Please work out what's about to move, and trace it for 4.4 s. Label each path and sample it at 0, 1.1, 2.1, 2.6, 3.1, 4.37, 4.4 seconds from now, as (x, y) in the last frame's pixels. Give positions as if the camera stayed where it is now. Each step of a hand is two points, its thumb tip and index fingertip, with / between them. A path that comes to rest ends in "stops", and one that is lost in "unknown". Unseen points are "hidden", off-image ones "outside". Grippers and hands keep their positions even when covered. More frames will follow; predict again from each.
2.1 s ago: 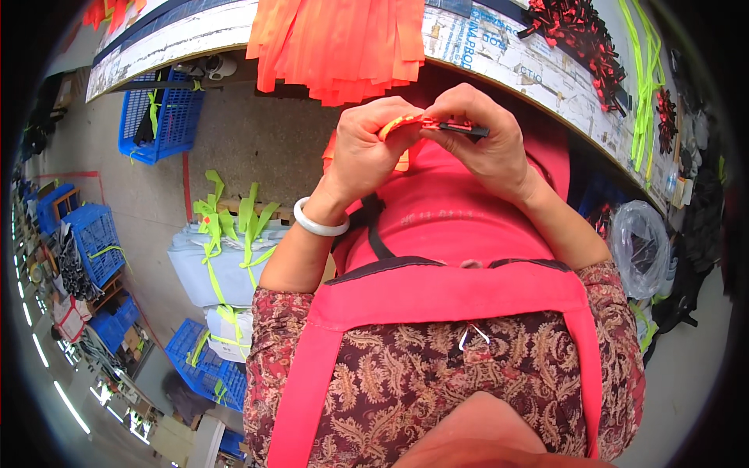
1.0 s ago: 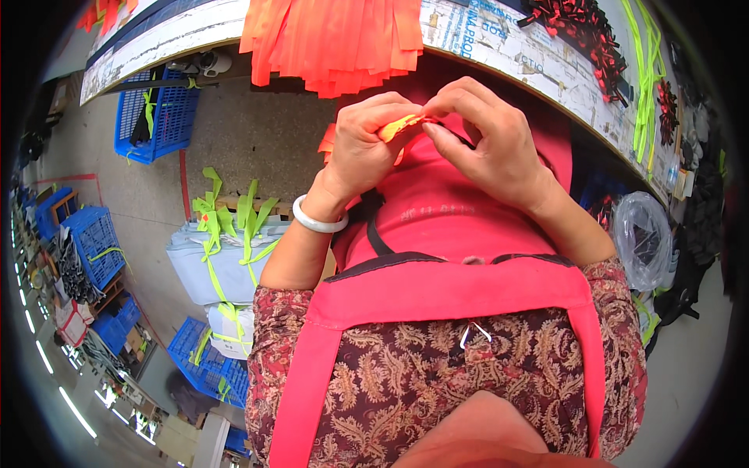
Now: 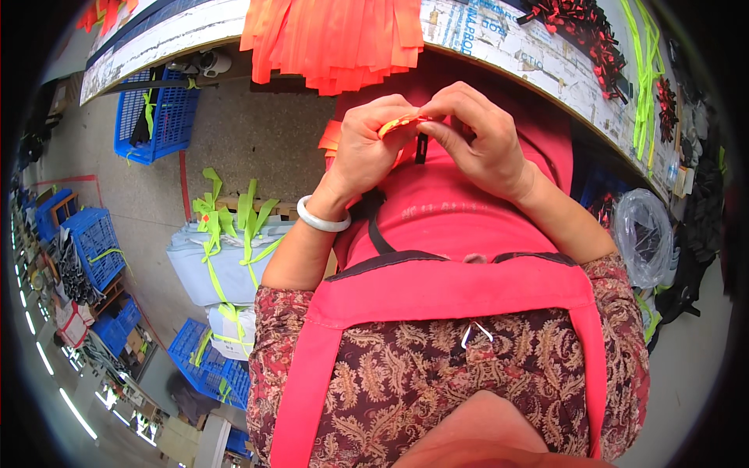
orange zipper strip: (400, 122) (414, 106) (405, 112) (411, 114) (404, 110) stops
zipper slider with black pull tab: (421, 145) (434, 135) (434, 69) (443, 70) (442, 79) (405, 132) (404, 133)
small bunch of orange zipper strips: (332, 138) (396, 113) (354, 81) (368, 83) (352, 70) (355, 82) (354, 82)
left hand: (423, 127)/(428, 118) (427, 111)/(429, 107) (401, 75)/(402, 74) (414, 79)/(414, 80) (396, 68)/(400, 66) (405, 82)/(404, 85) (403, 81)/(402, 84)
right hand: (428, 125)/(433, 115) (438, 108)/(440, 99) (441, 98)/(434, 99) (419, 96)/(427, 89) (424, 104)/(421, 89) (406, 117)/(410, 114) (405, 117)/(409, 113)

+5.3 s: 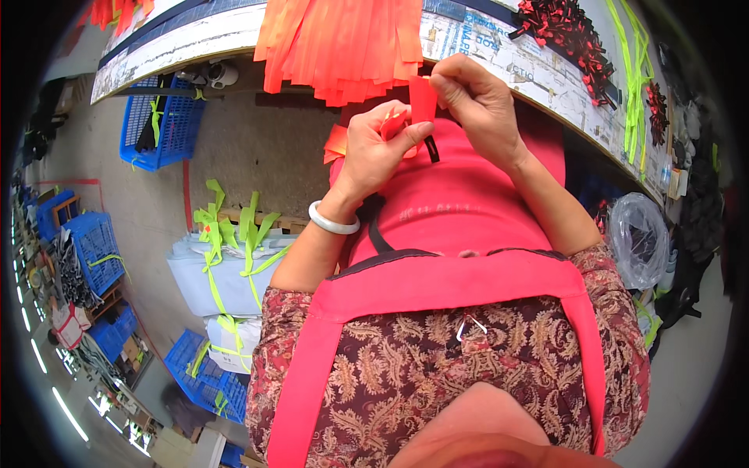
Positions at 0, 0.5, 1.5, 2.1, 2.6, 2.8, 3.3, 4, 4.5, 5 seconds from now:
orange zipper strip: (423, 108) outside hidden hidden hidden hidden hidden hidden hidden hidden
zipper slider with black pull tab: (431, 146) outside hidden hidden hidden hidden hidden hidden hidden hidden
orange zipper strip: hidden hidden (399, 100) (411, 100) (398, 105) (408, 122) (409, 133) (411, 135) stops
zipper slider with black pull tab: hidden hidden hidden hidden hidden hidden (464, 128) (466, 123) (457, 106) (440, 115)
small bunch of orange zipper strips: (392, 124) (329, 111) (383, 157) (386, 88) (361, 120) (351, 133) (345, 132) (344, 150) stops
left hand: (430, 126)/(426, 121) (365, 106)/(369, 106) (439, 123)/(427, 116) (412, 86)/(422, 96) (419, 103)/(418, 105) (423, 116)/(425, 106) (418, 106)/(423, 104) (423, 116)/(429, 113) (428, 116)/(433, 113) (429, 119)/(435, 118)
right hand: (434, 79)/(436, 87) outside (416, 100)/(414, 95) (435, 75)/(431, 78) (434, 103)/(434, 103) (433, 110)/(432, 113) (455, 99)/(438, 82) (457, 105)/(447, 91) (452, 107)/(447, 91) (449, 118)/(448, 108)

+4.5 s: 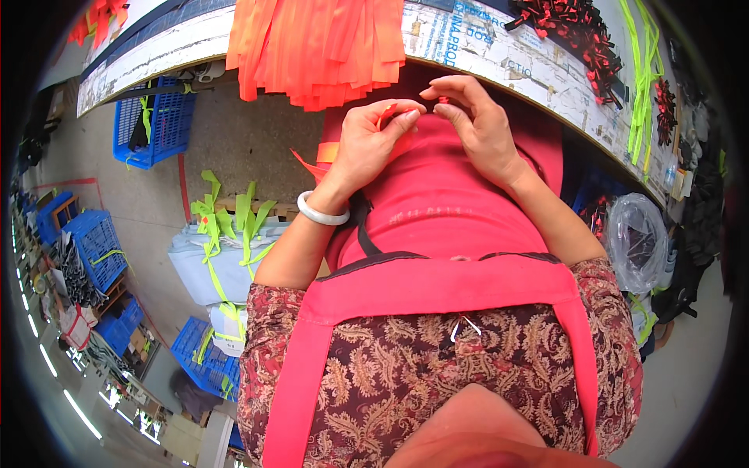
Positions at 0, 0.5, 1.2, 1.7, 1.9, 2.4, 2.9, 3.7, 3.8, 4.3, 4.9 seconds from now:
orange zipper strip: (398, 135) (401, 136) (395, 127) (394, 132) (381, 133) (379, 109) (377, 111) (381, 106) (379, 107) (379, 117) (381, 123)
zipper slider with black pull tab: (445, 104) (426, 115) (425, 116) (411, 127) (405, 132) (402, 140) (401, 141) (405, 134) (406, 133) (427, 124) (401, 146)
small bunch of orange zipper strips: (326, 156) (328, 156) (327, 157) (324, 158) (358, 112) (349, 111) (349, 112) (357, 110) (356, 108) (304, 150) (305, 147)
left hand: (414, 114)/(421, 110) (415, 119)/(422, 116) (413, 122)/(419, 116) (409, 121)/(416, 114) (390, 107)/(396, 99) (387, 111)/(396, 106) (386, 109)/(394, 106) (390, 106)/(402, 101) (389, 105)/(401, 101) (401, 120)/(406, 111) (398, 123)/(412, 113)
right hand: (440, 106)/(434, 88) (436, 118)/(434, 107) (432, 120)/(428, 109) (419, 138)/(421, 124) (429, 134)/(431, 122) (418, 97)/(406, 97) (412, 112)/(411, 118) (413, 106)/(410, 108) (413, 107)/(410, 109) (414, 111)/(412, 109) (406, 131)/(408, 114)

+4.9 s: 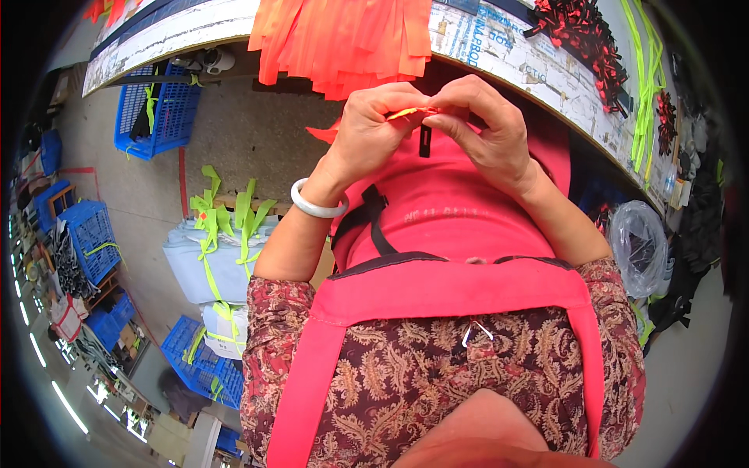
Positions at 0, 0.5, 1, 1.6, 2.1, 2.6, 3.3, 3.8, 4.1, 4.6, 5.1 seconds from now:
orange zipper strip: (406, 113) (407, 121) (401, 120) (404, 122) (408, 120) (423, 107) (478, 128) (480, 121) (473, 127) (457, 122) (453, 121)
zipper slider with black pull tab: (425, 138) (423, 142) (423, 144) (425, 147) (427, 150) (439, 142) (467, 91) (482, 63) (487, 69) (485, 83) (449, 115)
small bunch of orange zipper strips: (325, 133) (330, 133) (330, 131) (335, 130) (340, 128) (338, 134) (366, 125) (370, 118) (375, 117) (428, 77) (428, 78)
left hand: (422, 116)/(437, 107) (429, 126)/(438, 116) (425, 122)/(433, 107) (424, 121)/(432, 111) (432, 127)/(439, 117) (438, 115)/(445, 103) (482, 86)/(489, 87) (481, 76)/(484, 78) (484, 85)/(483, 83) (466, 77)/(467, 78) (462, 80)/(461, 77)
right hand: (432, 122)/(436, 105) (431, 128)/(438, 112) (434, 125)/(442, 111) (432, 124)/(438, 112) (435, 124)/(442, 114) (451, 113)/(453, 106) (496, 75)/(500, 83) (507, 84)/(503, 90) (496, 97)/(490, 93) (482, 104)/(493, 97) (478, 94)/(476, 92)

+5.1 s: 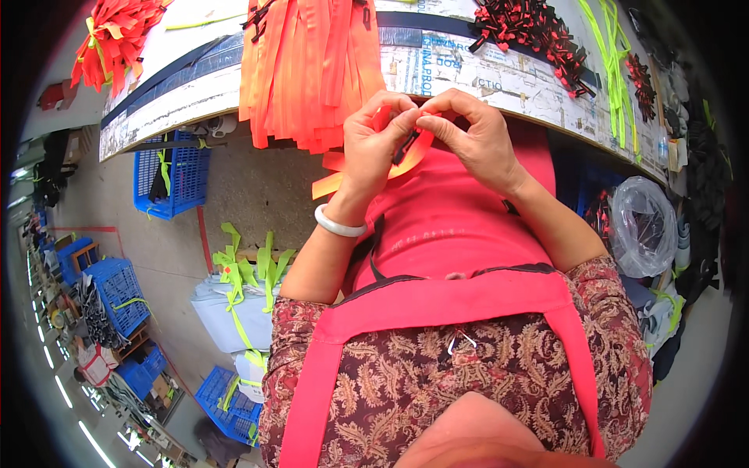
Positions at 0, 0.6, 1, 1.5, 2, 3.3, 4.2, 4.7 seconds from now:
orange zipper strip: (417, 150) (391, 118) (314, 50) hidden hidden hidden hidden hidden
zipper slider with black pull tab: (405, 146) (406, 122) outside hidden hidden hidden hidden hidden
small bunch of orange zipper strips: (382, 118) (334, 166) (328, 188) (379, 143) (406, 134) (439, 91) stops
left hand: (411, 112)/(410, 109) (339, 114)/(343, 107) (343, 136)/(332, 96) (375, 115)/(398, 119) (402, 127)/(402, 122) (444, 95)/(452, 96) stops
right hand: (426, 120)/(427, 118) (399, 97)/(389, 88) outside (398, 117)/(394, 121) (417, 119)/(417, 122) outside outside unknown

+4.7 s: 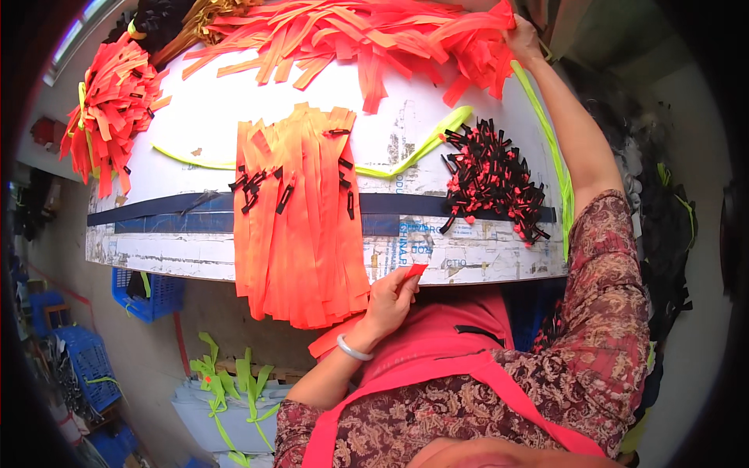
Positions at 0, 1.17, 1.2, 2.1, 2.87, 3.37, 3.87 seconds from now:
large bunch of orange zipper strips: (480, 49) (423, 310) (423, 308) (397, 303) (426, 309) (397, 317) (398, 305)
left hand: (416, 279)/(421, 274) (436, 289)/(434, 274) (435, 290)/(433, 275) (408, 276)/(409, 263) (431, 276)/(434, 271) (412, 290)/(406, 297) (416, 281)/(410, 282)
right hand: (495, 26)/(490, 17) (435, 226)/(432, 204) (437, 219)/(435, 199) (478, 224)/(476, 219) (415, 245)/(407, 224) (454, 188)/(441, 186) (131, 451)/(97, 410)

